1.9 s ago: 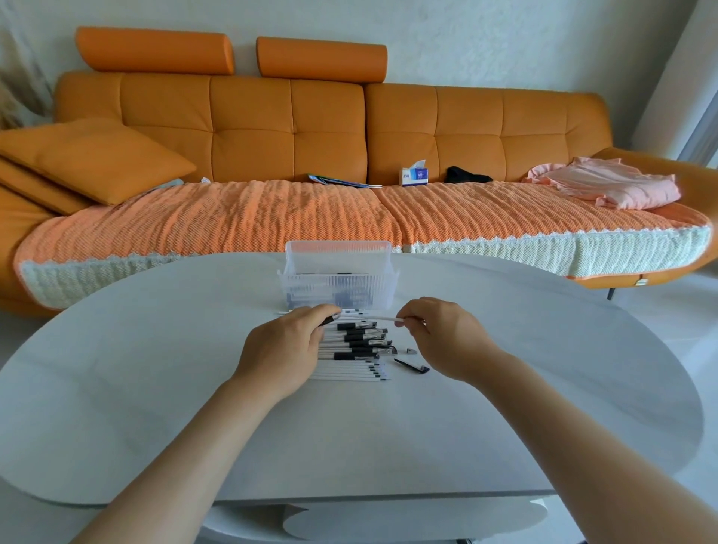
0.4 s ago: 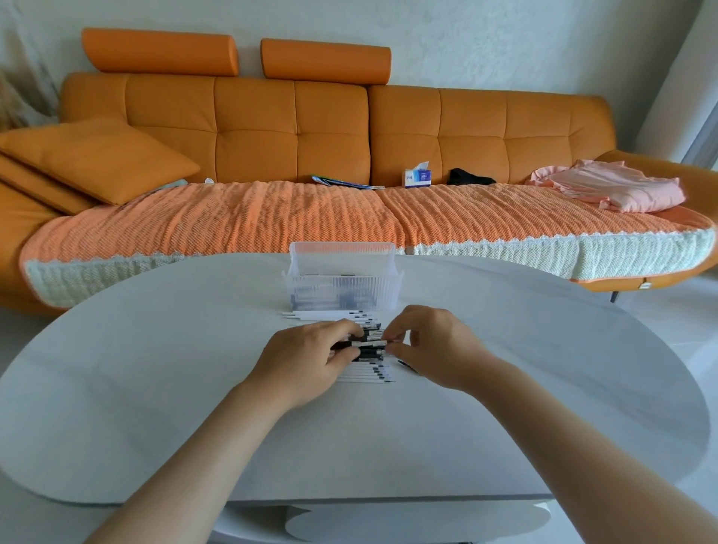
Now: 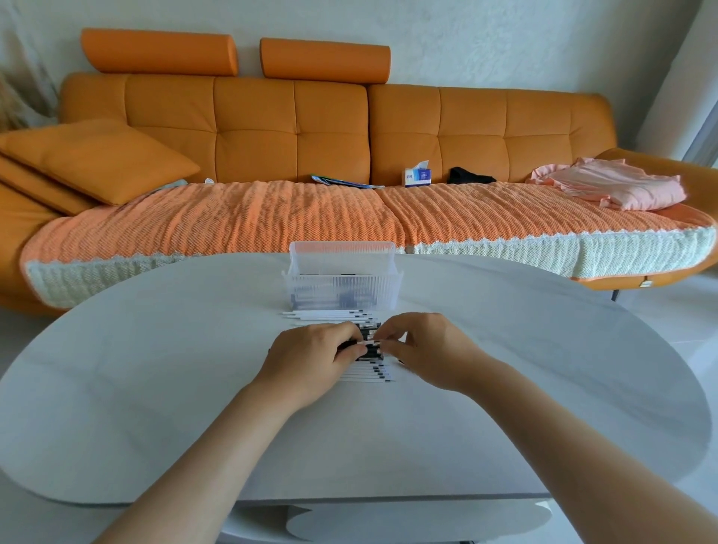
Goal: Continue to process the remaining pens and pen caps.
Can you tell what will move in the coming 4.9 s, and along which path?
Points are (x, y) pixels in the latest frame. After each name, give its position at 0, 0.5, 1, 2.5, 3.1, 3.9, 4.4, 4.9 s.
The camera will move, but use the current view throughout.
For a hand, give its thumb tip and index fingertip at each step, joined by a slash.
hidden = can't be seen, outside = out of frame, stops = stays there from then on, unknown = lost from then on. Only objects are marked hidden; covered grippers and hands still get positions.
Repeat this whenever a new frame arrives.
clear gel pen with black grip: (346, 345) (364, 343) (382, 342) (367, 338) (369, 338) (372, 346) (370, 342) (378, 342)
silver pen tip cone: (416, 352) (416, 352) (416, 352) (416, 352) (413, 343) (396, 346) (393, 342) (399, 344)
left hand: (364, 342)/(355, 342) (380, 339)/(380, 337) (395, 342)/(397, 344) (382, 335)/(379, 335) (385, 339)/(383, 336) (389, 347)/(385, 338) (386, 345)/(383, 341) (392, 347)/(393, 341)
right hand: (382, 340)/(375, 342) (395, 337)/(392, 340) (408, 341)/(406, 352) (428, 334)/(416, 331) (416, 343)/(415, 343) (396, 351)/(392, 342) (390, 344)/(391, 342) (401, 342)/(402, 344)

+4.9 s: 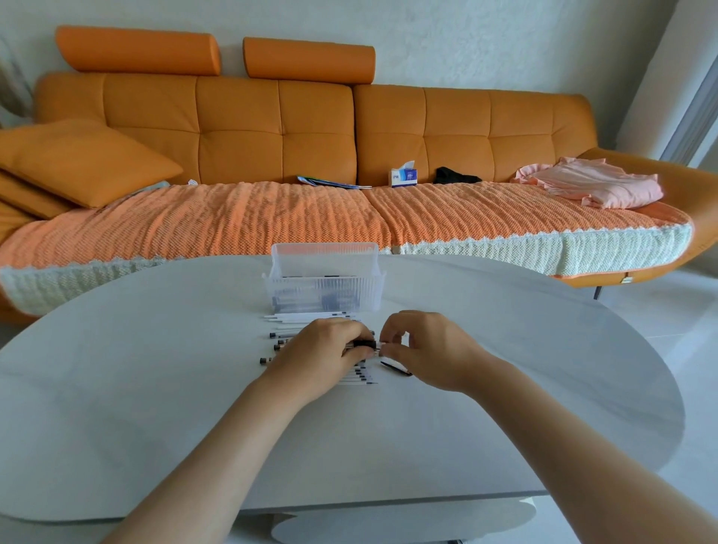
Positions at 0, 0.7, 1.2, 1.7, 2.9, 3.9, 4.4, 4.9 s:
clear gel pen with black grip: (359, 344) (359, 339) (359, 346) (361, 348) (351, 309) (326, 277) stops
clear pen cap with black clip: (395, 368) (395, 368) (411, 350) (396, 346) (356, 312) hidden hidden hidden
left hand: (373, 349)/(374, 343) (368, 341)/(374, 337) (371, 347)/(374, 340) (374, 349)/(377, 344) (312, 320)/(316, 296) (321, 344)/(329, 327) (333, 347)/(341, 337) (359, 379)/(345, 373)
right hand: (382, 344)/(383, 346) (394, 346)/(393, 337) (409, 349)/(405, 344) (383, 348)/(380, 343) (352, 309)/(337, 307) (319, 267)/(337, 279) (359, 326)/(346, 332) (414, 334)/(412, 324)

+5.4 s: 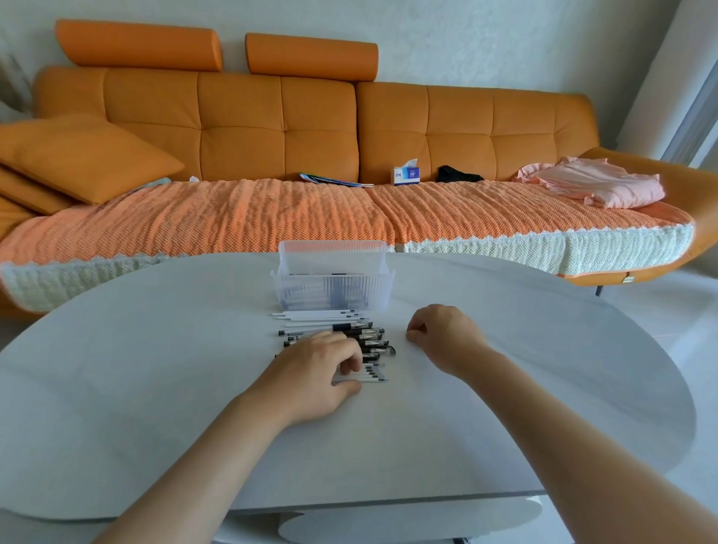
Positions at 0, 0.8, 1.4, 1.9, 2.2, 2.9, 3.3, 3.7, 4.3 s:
white ink refill: hidden (357, 385) (354, 348) (356, 351) (353, 362) hidden hidden hidden hidden
left hand: (361, 382)/(355, 370) (362, 377)/(356, 373) (346, 343)/(340, 346) (348, 347)/(352, 351) (345, 360)/(348, 362) (351, 375)/(354, 356) (338, 338)/(337, 307) (340, 346)/(341, 335) (352, 342)/(355, 336)
right hand: (412, 329)/(411, 335) (390, 356)/(387, 357) (382, 343)/(380, 344) (374, 345)/(381, 350) (365, 357)/(374, 364) (381, 345)/(377, 344) (381, 323)/(374, 327) (362, 336)/(356, 322) (365, 333)/(369, 350)

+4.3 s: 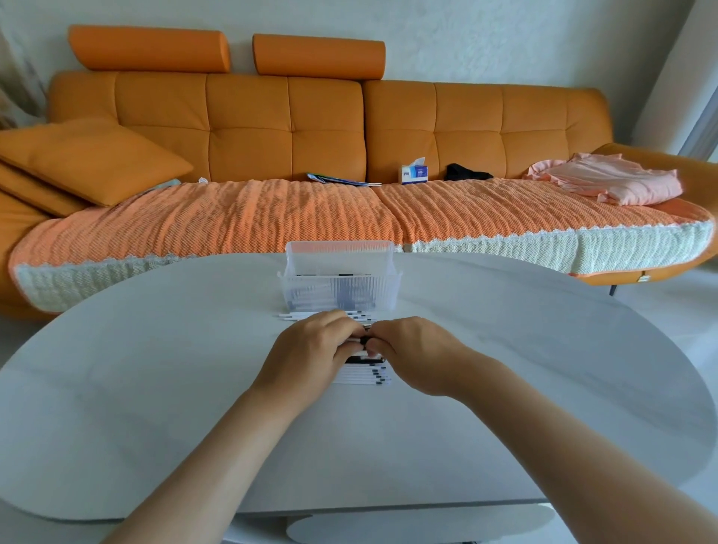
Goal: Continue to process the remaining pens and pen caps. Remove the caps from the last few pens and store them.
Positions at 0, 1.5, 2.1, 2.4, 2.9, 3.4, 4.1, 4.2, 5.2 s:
clear gel pen with black grip: (362, 340) (358, 337) (346, 349) (330, 360) (341, 364) (321, 354) (336, 356) (334, 355) (341, 364)
clear pen cap with black clip: hidden (387, 338) (376, 346) (366, 363) (370, 364) hidden hidden hidden (406, 365)
silver pen tip cone: hidden hidden hidden hidden hidden (388, 349) (382, 356) (390, 358) (408, 338)
left hand: (359, 344)/(362, 338) (354, 338)/(357, 333) (341, 345)/(340, 349) (337, 357)/(336, 356) (327, 357)/(327, 377) (324, 356)/(323, 356) (351, 358)/(346, 356) (346, 358)/(340, 358) (352, 377)/(355, 359)
right hand: (372, 335)/(376, 352) (381, 337)/(378, 340) (360, 346)/(359, 348) (347, 369)/(354, 356) (354, 366)/(355, 362) (388, 353)/(389, 360) (383, 361)/(384, 363) (391, 360)/(391, 360) (401, 323)/(395, 314)

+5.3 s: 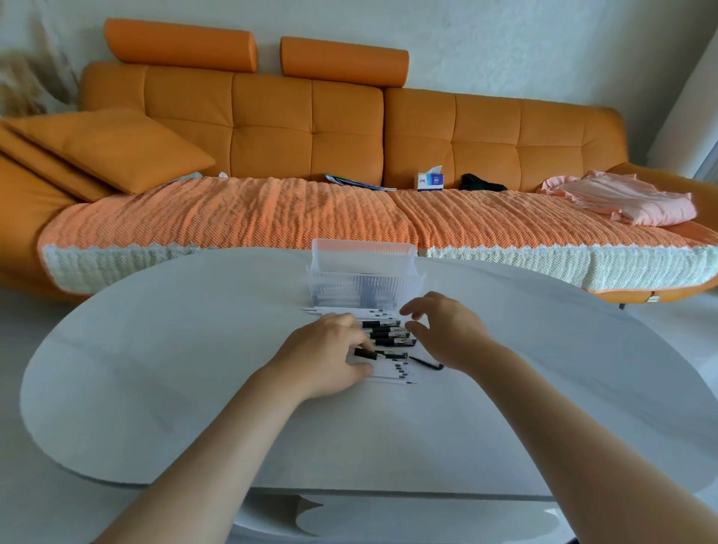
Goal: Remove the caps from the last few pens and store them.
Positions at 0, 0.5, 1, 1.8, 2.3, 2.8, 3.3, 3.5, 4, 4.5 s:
clear gel pen with black grip: (363, 353) (319, 323) (318, 316) (330, 306) (363, 331) (359, 324) (360, 322) (358, 322) (366, 329) (376, 336)
white ink refill: hidden hidden (340, 311) (351, 311) (386, 337) (409, 319) (408, 321) (408, 323) (411, 328) (402, 333)
left hand: (373, 362)/(376, 348) (328, 324)/(326, 323) (326, 314)/(326, 313) (332, 308)/(338, 295) (374, 335)/(369, 331) (373, 320)/(377, 313) (373, 319)/(379, 317) (372, 320)/(380, 314) (379, 328)/(387, 325) (393, 336)/(394, 331)
right hand: (408, 316)/(400, 309) (367, 310)/(365, 312) (369, 311)/(368, 316) (372, 305)/(365, 309) (407, 334)/(388, 333) (456, 321)/(432, 327) (450, 321)/(427, 329) (448, 322)/(424, 326) (421, 336)/(411, 311) (412, 332)/(402, 331)

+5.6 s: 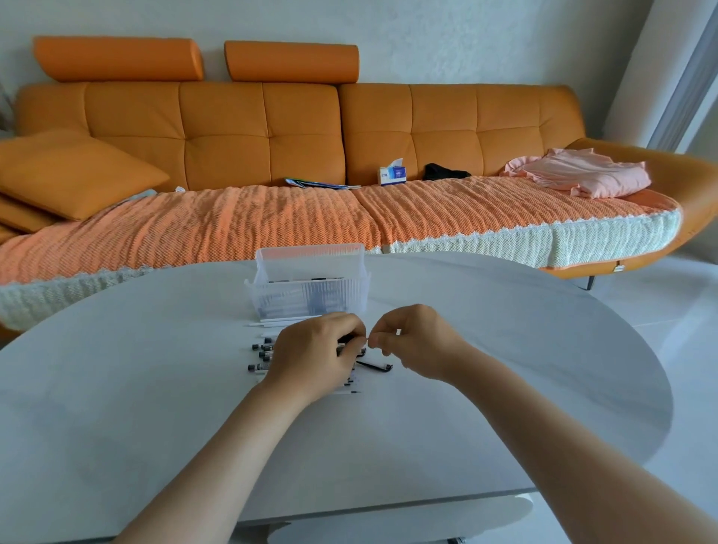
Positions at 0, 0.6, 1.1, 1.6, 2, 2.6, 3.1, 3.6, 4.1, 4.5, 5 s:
clear gel pen with black grip: (347, 338) (334, 341) (329, 340) (326, 339) (328, 340) (332, 340) (339, 338) (342, 338) (336, 334) (331, 335) (333, 339)
clear pen cap with black clip: (375, 366) (375, 366) (375, 366) (375, 366) (375, 366) (375, 366) (375, 366) (375, 366) (375, 366) (375, 351) (374, 336)
silver pen tip cone: (383, 336) (383, 336) (379, 338) (350, 337) (349, 337) (350, 338) (356, 338) (360, 337) (359, 332) (354, 335) (354, 339)
left hand: (359, 338)/(359, 342) (350, 340)/(349, 338) (344, 340)/(346, 336) (341, 339)/(341, 336) (341, 340)/(343, 339) (343, 344)/(338, 341) (349, 343)/(347, 338) (351, 343)/(350, 340) (347, 340)/(346, 335) stops
right hand: (375, 334)/(372, 347) (389, 353)/(385, 348) (382, 333)/(379, 335) (354, 338)/(354, 334) (353, 337)/(353, 333) (349, 338)/(350, 338) (357, 334)/(361, 342) (360, 335)/(362, 342) (365, 345)/(368, 337) (371, 349)/(372, 347) (366, 339)/(365, 334)

